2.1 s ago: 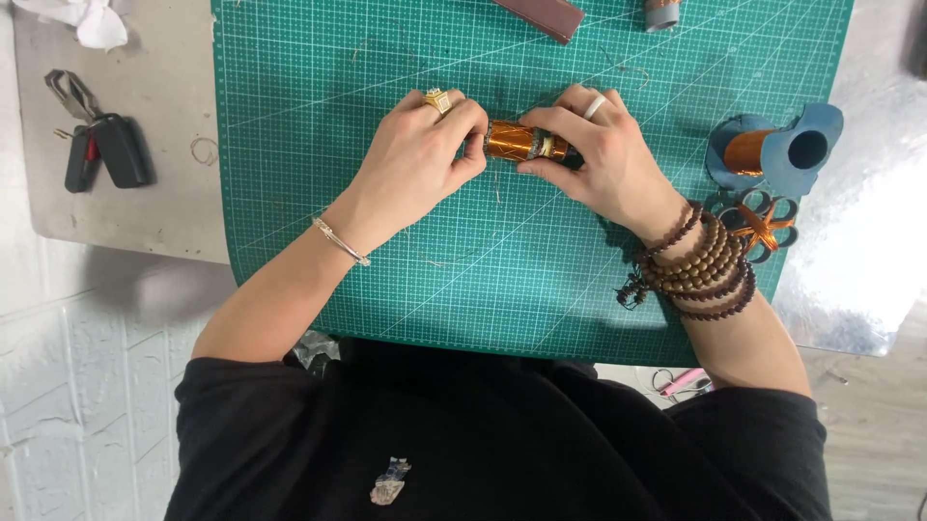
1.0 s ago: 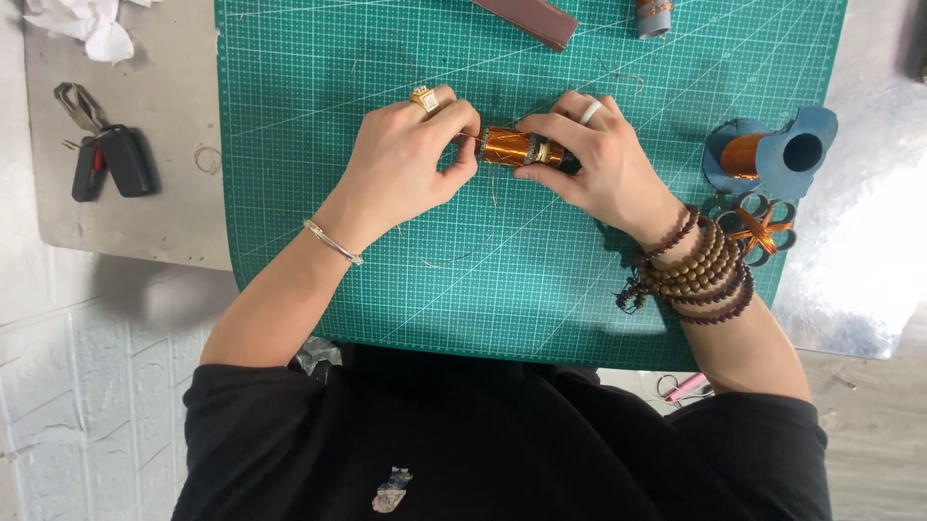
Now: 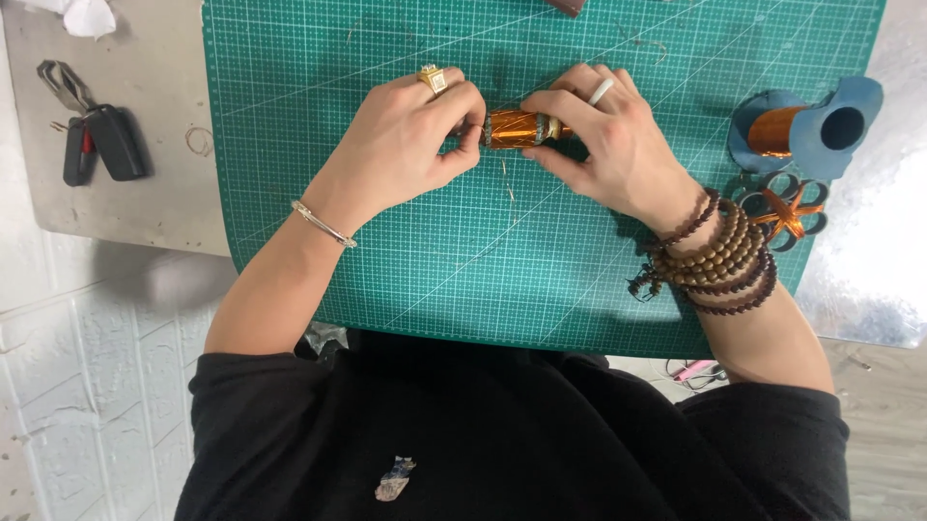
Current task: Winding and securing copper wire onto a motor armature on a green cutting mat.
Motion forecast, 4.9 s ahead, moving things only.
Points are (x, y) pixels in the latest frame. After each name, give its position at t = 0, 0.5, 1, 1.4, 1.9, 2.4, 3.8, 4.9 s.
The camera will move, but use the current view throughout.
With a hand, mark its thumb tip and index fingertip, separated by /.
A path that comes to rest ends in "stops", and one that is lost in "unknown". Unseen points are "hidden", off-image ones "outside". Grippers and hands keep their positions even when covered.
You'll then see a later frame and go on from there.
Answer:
copper-wound motor armature: (514, 127) (512, 127) (512, 126) (511, 127) (509, 126) (511, 127) (514, 92) (514, 92)
thin copper wire strand: (510, 190) (508, 191) (508, 191) (509, 193) (508, 192) (510, 193) (513, 152) (523, 132)
left hand: (473, 121)/(463, 127) (473, 127)/(464, 134) (479, 126)/(465, 130) (479, 126)/(465, 130) (477, 131)/(465, 137) (474, 131)/(461, 139) (511, 150)/(498, 151) (519, 134)/(515, 128)
right hand: (523, 148)/(527, 108) (522, 147)/(527, 105) (520, 146)/(527, 105) (519, 145)/(524, 107) (521, 144)/(523, 106) (521, 145)/(524, 106) (519, 147)/(522, 148) (527, 145)/(517, 122)

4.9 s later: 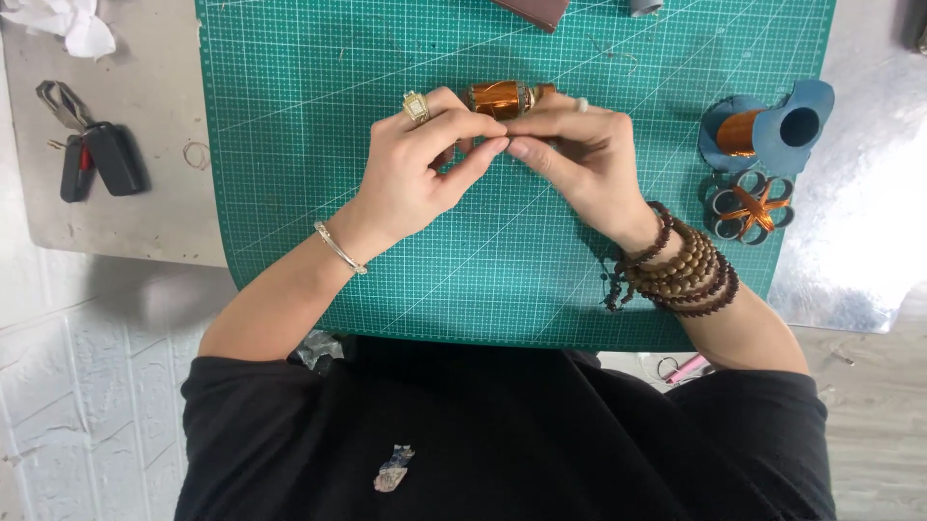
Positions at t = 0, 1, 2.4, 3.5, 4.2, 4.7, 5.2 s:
copper-wound motor armature: (497, 100) (497, 100) (500, 137) (504, 90) (500, 128) stops
thin copper wire strand: (507, 136) (519, 144) hidden (609, 49) (594, 65) (561, 101) (545, 121)
left hand: (504, 139)/(500, 133) (502, 147)/(518, 144) (496, 160)/(488, 129) (492, 108)/(476, 20) (494, 142)/(496, 127) (511, 148)/(504, 119) (497, 125)/(494, 125)
right hand: (512, 149)/(501, 127) (477, 192)/(481, 160) (758, 19)/(725, 42) (651, 50)/(639, 55) (613, 62)/(604, 77) (579, 95)/(571, 102) (551, 127)/(550, 121)

